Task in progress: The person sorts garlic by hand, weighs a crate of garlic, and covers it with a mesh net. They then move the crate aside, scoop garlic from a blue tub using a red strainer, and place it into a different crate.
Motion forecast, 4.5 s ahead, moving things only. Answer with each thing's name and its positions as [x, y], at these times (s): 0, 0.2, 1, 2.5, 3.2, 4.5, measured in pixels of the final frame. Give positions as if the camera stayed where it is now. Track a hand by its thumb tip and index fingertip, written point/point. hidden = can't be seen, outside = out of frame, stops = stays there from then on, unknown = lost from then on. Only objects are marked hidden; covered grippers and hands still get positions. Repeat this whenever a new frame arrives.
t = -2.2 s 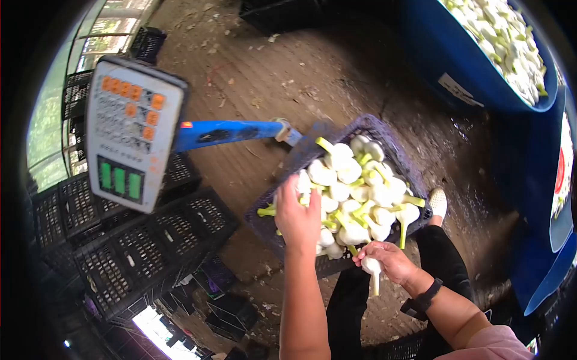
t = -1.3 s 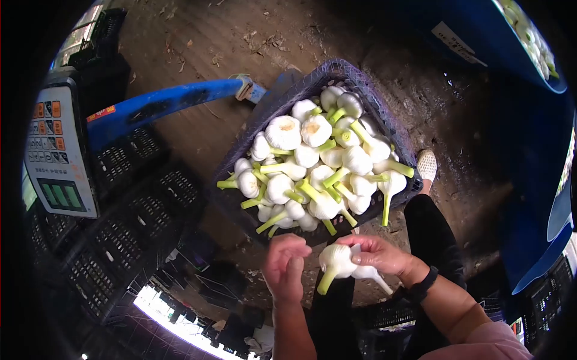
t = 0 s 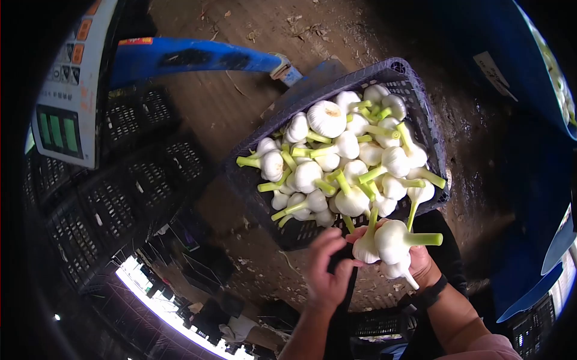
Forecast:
bunch of garlic bulbs: [388, 246] [371, 262] [377, 269] hidden hidden hidden
left hand: [346, 253]/[335, 235] [273, 189]/[252, 172] [313, 168]/[305, 153] [419, 259]/[401, 238] [391, 106]/[375, 84] [357, 250]/[348, 244]
right hand: [405, 233]/[372, 223] [387, 257]/[356, 244] [394, 268]/[354, 250] unknown

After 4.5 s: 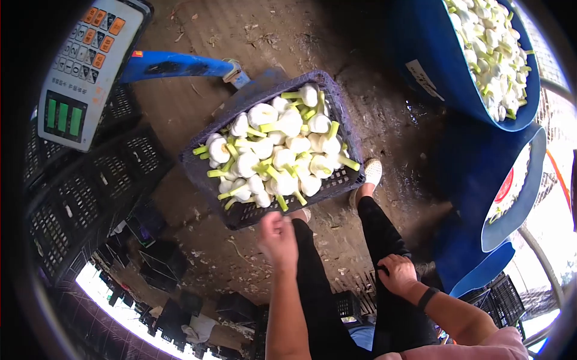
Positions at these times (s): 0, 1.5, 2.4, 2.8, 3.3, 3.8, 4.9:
left hand: [286, 219]/[278, 214] [299, 295]/[278, 283] [292, 293]/[281, 282] [242, 220]/[229, 212] [221, 182]/[221, 178] [224, 189]/[225, 183] [320, 296]/[307, 283]
right hand: [382, 272]/[382, 267] [370, 270]/[378, 264] [354, 276]/[363, 270] [355, 277]/[363, 272] [355, 279]/[361, 274] [361, 275]/[366, 271] [463, 213]/[456, 212]

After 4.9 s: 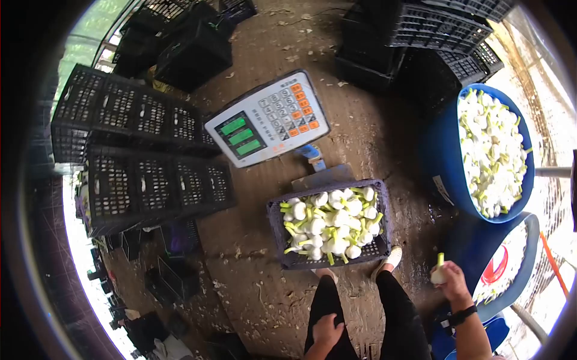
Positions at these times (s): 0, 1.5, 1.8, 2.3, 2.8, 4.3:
left hand: [342, 325]/[336, 314] [298, 235]/[284, 230] [302, 243]/[290, 230] [295, 262]/[285, 249] [272, 252]/[265, 244] [281, 232]/[277, 234]
right hand: [444, 266]/[441, 266] [333, 255]/[333, 237] [336, 252]/[331, 238] [307, 248]/[304, 239] [351, 236]/[357, 229] [385, 216]/[384, 215]

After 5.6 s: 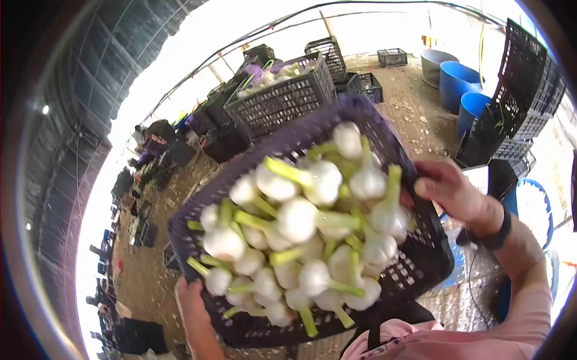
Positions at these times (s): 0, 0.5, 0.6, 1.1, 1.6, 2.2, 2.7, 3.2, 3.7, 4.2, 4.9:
mesh-lined crate of garlic: [305, 229] [281, 159] [286, 162] [278, 157] [284, 151] [285, 151] [285, 143] stops
blemished garlic bulb: hidden [295, 132] [295, 132] [295, 132] [295, 132] [295, 132] [295, 132] [303, 145] [309, 142] [389, 222] [518, 296]
purple mesh net: [356, 103] [322, 93] [320, 92] [307, 89] [320, 88] [324, 88] [331, 99] [331, 99] [331, 99] [331, 99] hidden
left hand: [198, 280]/[199, 269] [205, 154]/[208, 154] [206, 155]/[209, 154] [206, 151]/[208, 152] [213, 143]/[216, 142] [209, 144]/[208, 142] [300, 143]/[301, 128] [306, 154]/[307, 135] [307, 138]/[308, 136] [389, 244]/[397, 202] [512, 309]/[525, 285]
right hand: [417, 186]/[400, 183] [318, 106]/[316, 113] [316, 105]/[314, 114] [330, 129]/[327, 127] [333, 133]/[332, 130] [329, 134]/[334, 131] [328, 134]/[336, 129] [336, 145]/[348, 130] [391, 262]/[399, 250] [415, 269]/[419, 241] [518, 304]/[517, 289]

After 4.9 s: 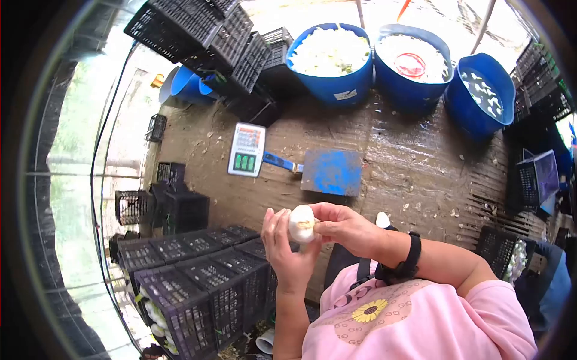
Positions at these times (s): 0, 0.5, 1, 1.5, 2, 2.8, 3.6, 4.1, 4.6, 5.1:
blemished garlic bulb: [302, 224] [398, 136] [456, 90] hidden hidden hidden hidden hidden hidden hidden
garlic bulb: hidden hidden hidden hidden hidden hidden [338, 46] [318, 55] [356, 157] [332, 335]
left hand: [321, 232]/[288, 214] [315, 183]/[304, 167] [349, 206]/[347, 207] [358, 164]/[357, 168] [337, 94]/[336, 98] [372, 102]/[377, 106] [374, 98]/[379, 100] [354, 80]/[349, 92] [356, 140]/[343, 159] [338, 335]/outside
right hand: [312, 229]/[297, 217] [403, 115]/[394, 124] [455, 78]/[455, 81] [441, 67]/[440, 69] [381, 51]/[382, 51] [332, 48]/[332, 48] [334, 46]/[333, 43] [311, 44]/[309, 51] [357, 143]/[347, 154] [324, 342]/[310, 347]

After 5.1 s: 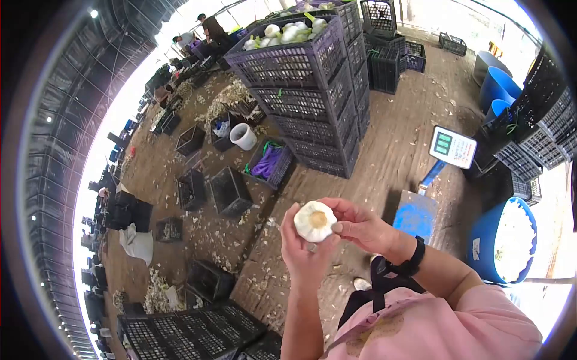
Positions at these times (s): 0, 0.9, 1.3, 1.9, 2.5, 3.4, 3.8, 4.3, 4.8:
mesh-lined crate of garlic: [287, 49] [287, 49] [287, 49] [295, 50] [299, 57] stops
garlic bulb: [315, 221] [303, 11] [301, 42] stops
purple mesh net: [329, 36] [329, 36] [329, 36] [329, 36] [325, 29] [325, 31] [325, 31] [319, 24] [323, 29]
left hand: [336, 235]/[296, 206] [239, 145]/[239, 145] [231, 113]/[231, 113] [235, 56]/[240, 57] [311, 19]/[315, 11] [316, 27]/[318, 28] [309, 13]/[312, 13] [275, 17]/[279, 14] [301, 26]/[312, 24]
right hand: [334, 222]/[317, 203] [291, 4]/[297, 2] [289, 35]/[295, 28] [326, 41]/[321, 49] [321, 45]/[321, 48] [323, 46]/[323, 46] [323, 44]/[323, 46] [317, 31]/[319, 34] [324, 37]/[324, 38]

